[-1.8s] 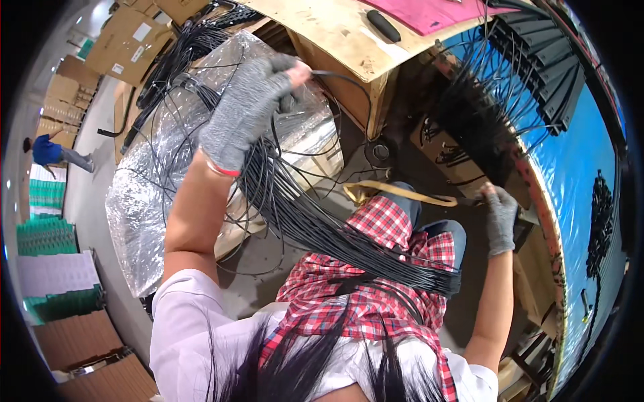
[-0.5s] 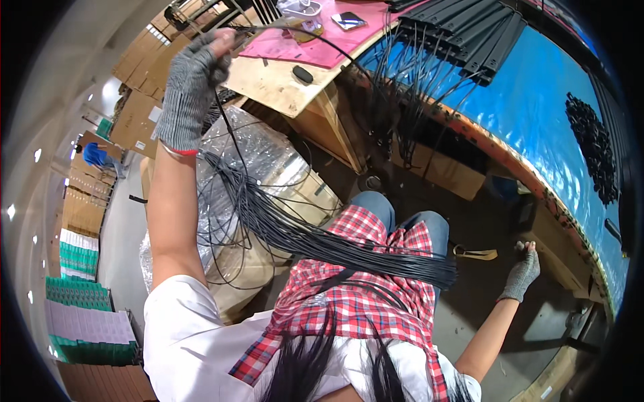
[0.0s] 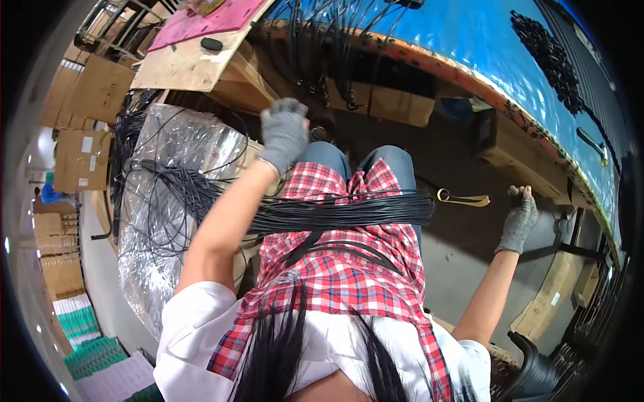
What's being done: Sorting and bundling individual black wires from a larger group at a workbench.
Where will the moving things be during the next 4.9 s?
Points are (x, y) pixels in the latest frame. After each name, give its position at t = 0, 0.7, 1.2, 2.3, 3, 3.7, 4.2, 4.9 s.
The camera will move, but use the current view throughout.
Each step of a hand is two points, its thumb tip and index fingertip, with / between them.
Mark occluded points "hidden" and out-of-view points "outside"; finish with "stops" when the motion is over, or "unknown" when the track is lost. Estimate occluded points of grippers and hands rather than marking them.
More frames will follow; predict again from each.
black tape strip with yellow backing: (463, 199) (473, 213) hidden hidden hidden (443, 214) (424, 200) (419, 215)
single black wire: hidden (380, 190) (473, 174) (420, 141) (418, 153) (460, 170) (443, 140) (419, 149)
left hand: (308, 121)/(304, 114) (374, 197)/(363, 201) (377, 193)/(366, 191) (405, 181)/(410, 169) (388, 212)/(392, 202) (400, 175)/(400, 175) (388, 158)/(392, 158) (390, 163)/(395, 161)
right hand: (529, 190)/(524, 186) (523, 191)/(517, 195) (478, 177)/(444, 163) (416, 193)/(407, 178) (406, 186)/(402, 169) (437, 183)/(431, 175) (423, 157)/(414, 153) (413, 175)/(409, 187)

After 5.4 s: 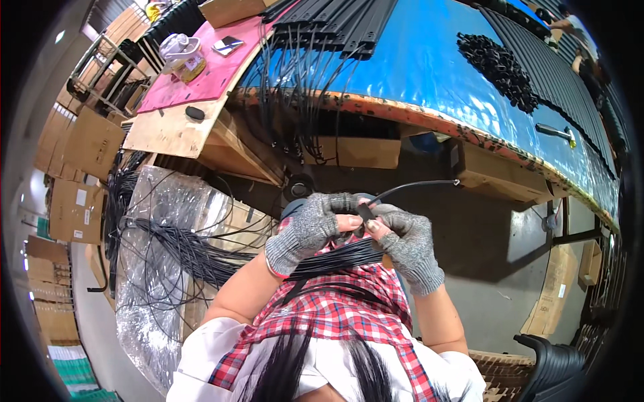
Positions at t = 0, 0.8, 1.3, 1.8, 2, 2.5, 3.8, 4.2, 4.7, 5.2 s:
black tape strip with yellow backing: (384, 255) (390, 264) hidden hidden hidden hidden hidden hidden (379, 223) (404, 212)
single black wire: (376, 199) (382, 207) (389, 210) (404, 221) (389, 213) (374, 213) (386, 211) (386, 205) (385, 195) (394, 185)
left hand: (359, 218)/(369, 208) (362, 220)/(372, 209) (373, 217)/(375, 212) (379, 230)/(386, 225) (372, 222)/(381, 210) (363, 225)/(359, 224) (360, 235)/(358, 237) (370, 266)/(374, 258) (363, 209)/(367, 218) (346, 210)/(347, 226)
right hand: (375, 225)/(372, 231) (380, 235)/(379, 242) (381, 235)/(379, 233) (382, 228)/(380, 204) (375, 212)/(369, 203) (377, 202)/(376, 204) (375, 223)/(372, 219) (366, 212)/(367, 209) (389, 189)/(384, 196) (433, 165)/(428, 175)

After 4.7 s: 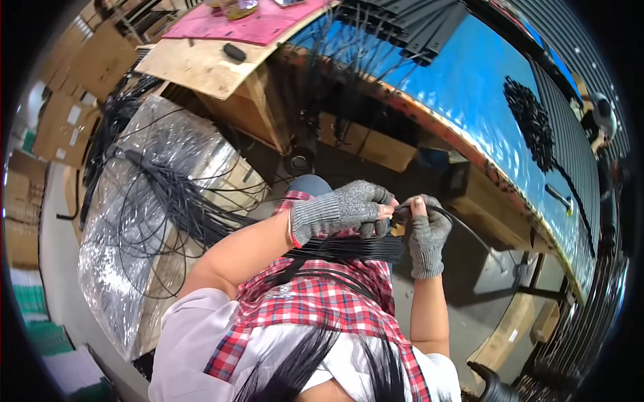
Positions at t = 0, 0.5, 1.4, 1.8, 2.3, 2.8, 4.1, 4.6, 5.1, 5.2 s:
black tape strip with yellow backing: (396, 229) (420, 226) (415, 218) (412, 213) (397, 224) (395, 229) (420, 218) hidden hidden hidden
single black wire: (413, 206) (423, 199) (357, 183) (359, 170) (378, 185) (397, 192) (414, 218) (418, 230) (414, 217) (421, 221)
left hand: (391, 213)/(388, 222) (374, 209)/(368, 224) (352, 189)/(363, 201) (344, 182)/(349, 202) (362, 191)/(363, 192) (383, 207)/(385, 203) (407, 218)/(402, 221) (394, 217)/(393, 189) (390, 219)/(384, 171) (390, 214)/(389, 172)
right hand: (416, 201)/(409, 206) (461, 193)/(452, 200) (369, 205)/(364, 194) (363, 210)/(352, 203) (382, 218)/(371, 217) (399, 212)/(387, 213) (402, 231)/(395, 216) (405, 227)/(407, 209) (404, 211)/(404, 204) (403, 212)/(402, 206)

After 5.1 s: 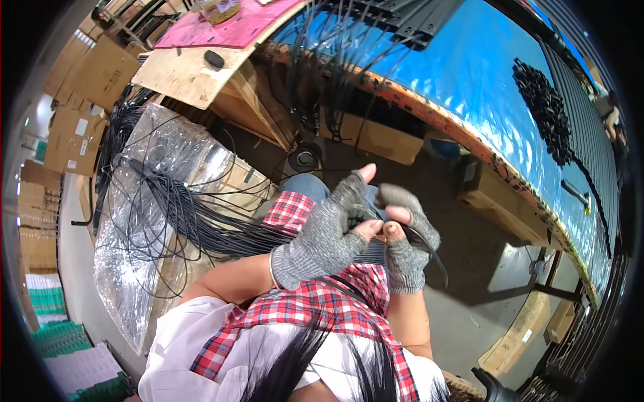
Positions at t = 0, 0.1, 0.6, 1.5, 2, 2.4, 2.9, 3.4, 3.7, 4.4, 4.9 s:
black tape strip with yellow backing: hidden hidden hidden hidden hidden hidden (324, 194) (341, 198) (323, 190) (333, 200) (322, 201)
single black wire: (402, 225) (413, 229) (401, 218) (399, 230) (398, 238) (412, 220) (308, 151) (275, 174) (255, 167) (265, 191) (267, 195)
left hand: (376, 227)/(371, 173) (378, 221)/(378, 174) (380, 229)/(378, 224) (376, 254)/(380, 251) (382, 255)/(382, 253) (403, 235)/(403, 242) (276, 191)/(282, 202) (267, 184)/(280, 194) (246, 177)/(262, 188) (254, 207)/(267, 194) (254, 207)/(264, 198)
right hand: (391, 219)/(392, 211) (393, 218)/(394, 212) (396, 206)/(392, 215) (384, 251)/(380, 239) (403, 222)/(398, 222) (411, 220)/(405, 217) (341, 183)/(338, 172) (283, 178)/(285, 172) (275, 179)/(270, 179) (267, 211)/(268, 216) (257, 219)/(263, 222)

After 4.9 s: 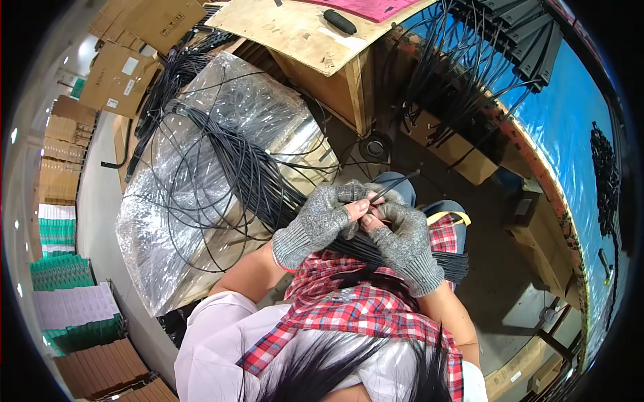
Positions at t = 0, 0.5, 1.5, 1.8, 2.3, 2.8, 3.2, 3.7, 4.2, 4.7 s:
black tape strip with yellow backing: (443, 216) (391, 218) (398, 209) (413, 203) (436, 192) (366, 188) (372, 177) (398, 182) (378, 183) (338, 184)
single black wire: (380, 194) (379, 180) (385, 154) (380, 161) (377, 132) (431, 170) (392, 186) (380, 174) (331, 177) (322, 162)
left hand: (365, 204)/(373, 194) (348, 192)/(350, 186) (368, 178)/(364, 172) (358, 185)/(362, 201) (356, 169)/(352, 163) (356, 230)/(358, 229) (367, 207)/(369, 217) (345, 193)/(339, 199) (285, 179)/(285, 188) (314, 165)/(322, 165)
right hand: (366, 219)/(368, 222) (403, 170)/(389, 155) (380, 158)/(380, 159) (369, 168)/(368, 175) (364, 152)/(372, 166) (363, 214)/(359, 198) (394, 159)/(391, 166) (423, 144)/(418, 157) (387, 153)/(386, 159) (332, 155)/(321, 160)

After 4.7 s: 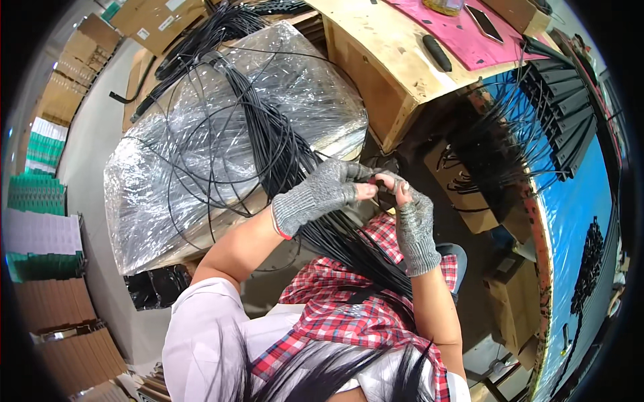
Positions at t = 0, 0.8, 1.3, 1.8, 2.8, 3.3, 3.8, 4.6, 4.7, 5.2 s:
black tape strip with yellow backing: (390, 211) (421, 210) (371, 208) (393, 205) (364, 212) (361, 206) (353, 207) (362, 185) (359, 180) (346, 196)
single black wire: (380, 184) (367, 160) (373, 167) (372, 171) (364, 180) (365, 171) (362, 169) (376, 128) (364, 117) (358, 150)
left hand: (372, 184)/(375, 185) (359, 179)/(357, 185) (364, 174)/(363, 184) (357, 182)/(361, 180) (352, 182)/(356, 181) (344, 173)/(346, 143) (339, 181)/(329, 133) (360, 148)/(357, 147) (358, 137)/(355, 135) (353, 173)/(350, 182)
right hand: (397, 182)/(378, 180) (365, 208)/(352, 199) (374, 197)/(374, 181) (373, 212)/(367, 219) (367, 179)/(359, 176) (352, 176)/(349, 165) (353, 163)/(353, 153) (373, 120)/(369, 123) (367, 111)/(367, 115) (358, 156)/(357, 161)

